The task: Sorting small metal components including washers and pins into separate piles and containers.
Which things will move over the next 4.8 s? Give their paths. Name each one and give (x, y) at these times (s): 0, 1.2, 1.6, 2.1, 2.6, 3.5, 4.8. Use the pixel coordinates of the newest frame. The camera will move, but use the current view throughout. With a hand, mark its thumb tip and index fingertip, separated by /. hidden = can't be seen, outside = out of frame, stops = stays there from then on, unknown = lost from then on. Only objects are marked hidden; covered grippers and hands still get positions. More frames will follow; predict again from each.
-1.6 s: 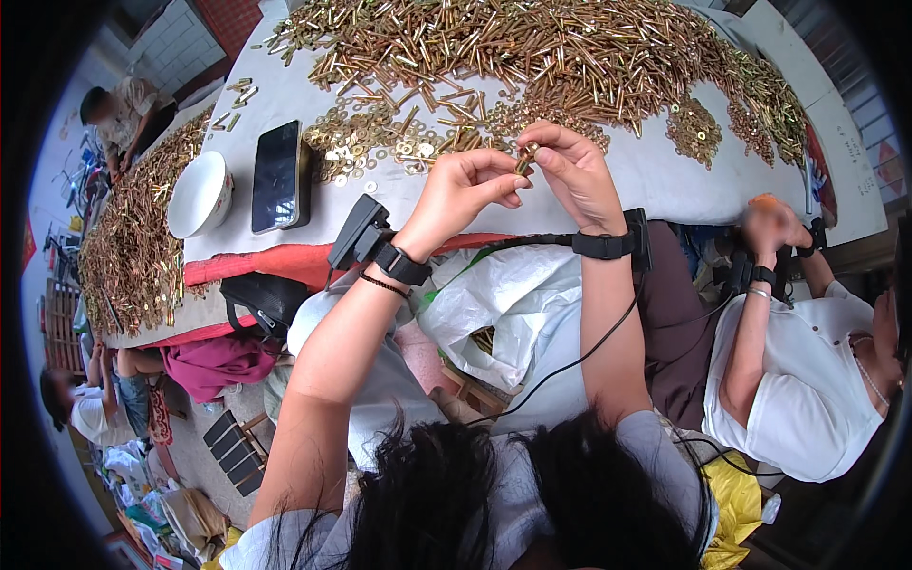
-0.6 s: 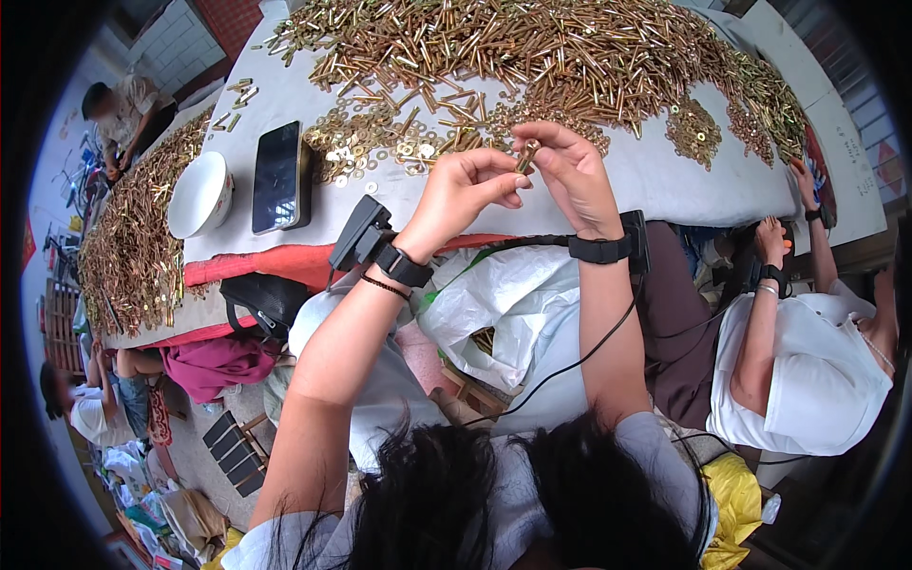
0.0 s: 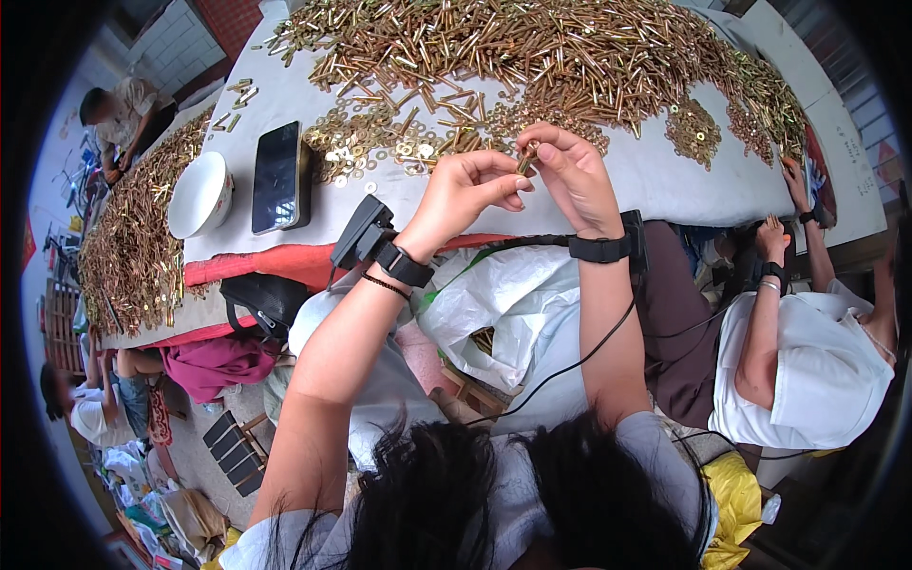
brass expansion bolt: (526, 161) (524, 157) (525, 157) (526, 163) (525, 160) (514, 147) (523, 211)
left hand: (518, 178)/(523, 173) (519, 174)/(521, 171) (518, 176)/(520, 170) (519, 181)/(521, 176) (517, 179)/(521, 171) (509, 163)/(510, 157) (507, 224)/(511, 198)
right hand: (542, 150)/(527, 139) (539, 144)/(525, 127) (539, 147)/(524, 127) (535, 156)/(532, 140) (533, 154)/(528, 134) (549, 136)/(545, 107) (537, 200)/(530, 189)

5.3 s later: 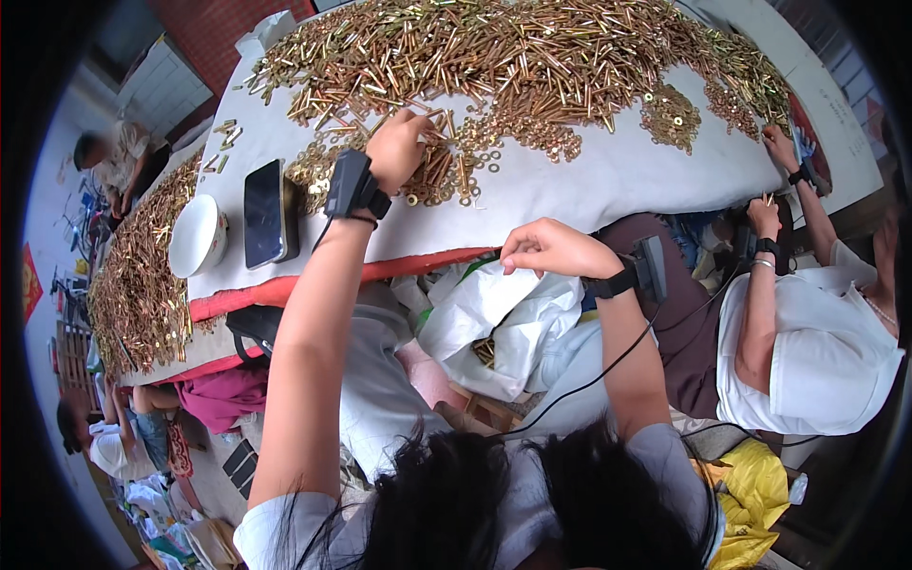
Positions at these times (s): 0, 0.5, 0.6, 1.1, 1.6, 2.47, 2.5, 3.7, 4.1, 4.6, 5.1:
brass expansion bolt: hidden hidden (444, 133) (453, 144) (476, 181) (458, 174) (455, 172) (444, 180) (441, 173) stops
left hand: (416, 143)/(427, 129) (419, 134)/(428, 125) (419, 132)/(426, 125) (409, 147)/(408, 139) (448, 179)/(450, 170) (443, 182)/(447, 180) (443, 182)/(447, 179) (446, 197)/(446, 190) (442, 195)/(440, 187) stops
right hand: (510, 266)/(508, 267) (457, 145)/(457, 132) (449, 145)/(449, 131) (473, 149)/(476, 145) (478, 186)/(479, 180) (473, 182)/(465, 159) (471, 183)/(462, 160) (453, 167)/(449, 162) (463, 161)/(462, 153) (467, 168)/(462, 156) (446, 162)/(438, 152)

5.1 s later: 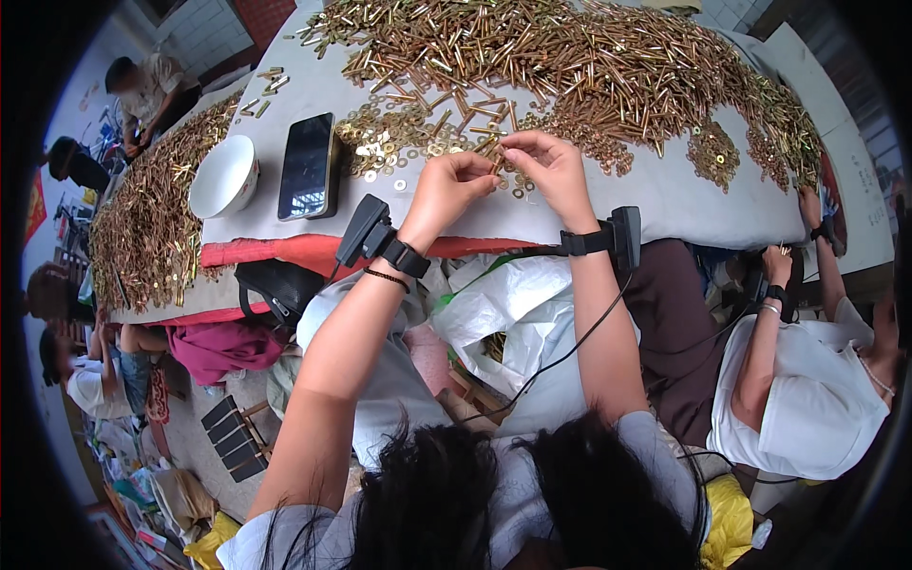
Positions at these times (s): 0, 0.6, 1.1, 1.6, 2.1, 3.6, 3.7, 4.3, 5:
brass expansion bolt: (497, 162) (503, 163) (508, 167) (513, 167) (516, 169) (535, 162) (533, 160) (522, 157) (536, 190)
small brass nut: (502, 148) (505, 151) (514, 155) (516, 154) (522, 156) (539, 151) (537, 150) (527, 149) (541, 184)
left hand: (495, 180)/(493, 171) (501, 177)/(499, 170) (506, 182)/(504, 176) (512, 180)/(512, 172) (515, 181)/(514, 173) (521, 174)/(519, 166) (524, 175)/(523, 166) (517, 167)/(513, 159) (532, 198)/(531, 189)
right hand: (512, 151)/(505, 140) (514, 158)/(505, 146) (519, 159)/(513, 151) (518, 157)/(519, 145) (519, 159)/(520, 150) (532, 157)/(527, 143) (534, 155)/(528, 142) (551, 147)/(538, 128) (546, 189)/(541, 179)

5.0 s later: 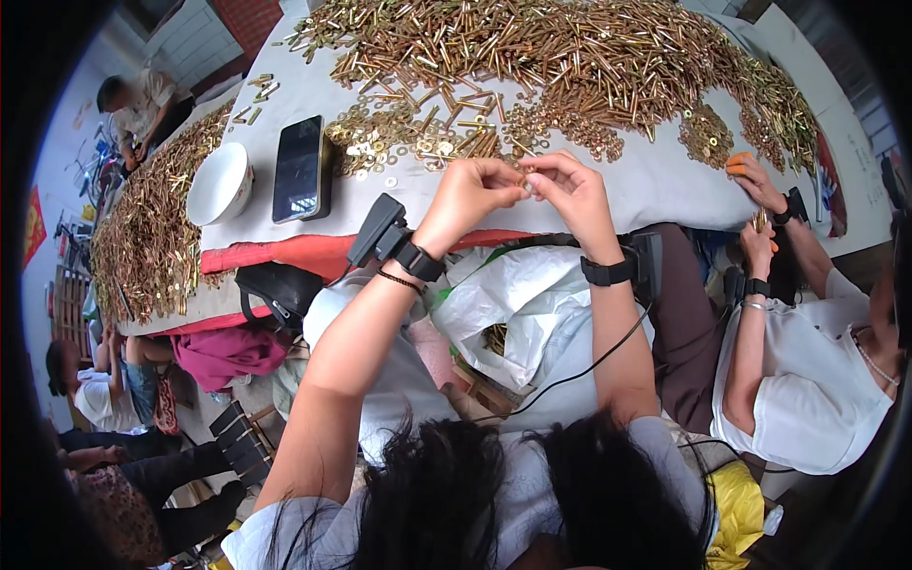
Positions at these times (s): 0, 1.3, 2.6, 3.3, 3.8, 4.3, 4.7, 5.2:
brass threaded bolt: hidden (525, 150) (560, 133) (563, 139) (513, 164) (513, 181) (502, 199) (472, 181)
brass bolt sleeve: hidden hidden hidden hidden (461, 119) (493, 167) (492, 196) (472, 186)
left hand: (519, 188)/(519, 180) (410, 95)/(407, 83) (351, 88)/(334, 90) (353, 91)/(340, 84) (458, 117)/(469, 115) (496, 170)/(499, 168) (494, 196)/(496, 192) (471, 194)/(470, 184)
right hand: (532, 178)/(527, 168) (536, 157)/(544, 155) (566, 144)/(568, 145) (562, 146)/(566, 144) (521, 182)/(524, 175) (515, 193)/(523, 181) (505, 207)/(517, 189) (521, 173)/(521, 165)

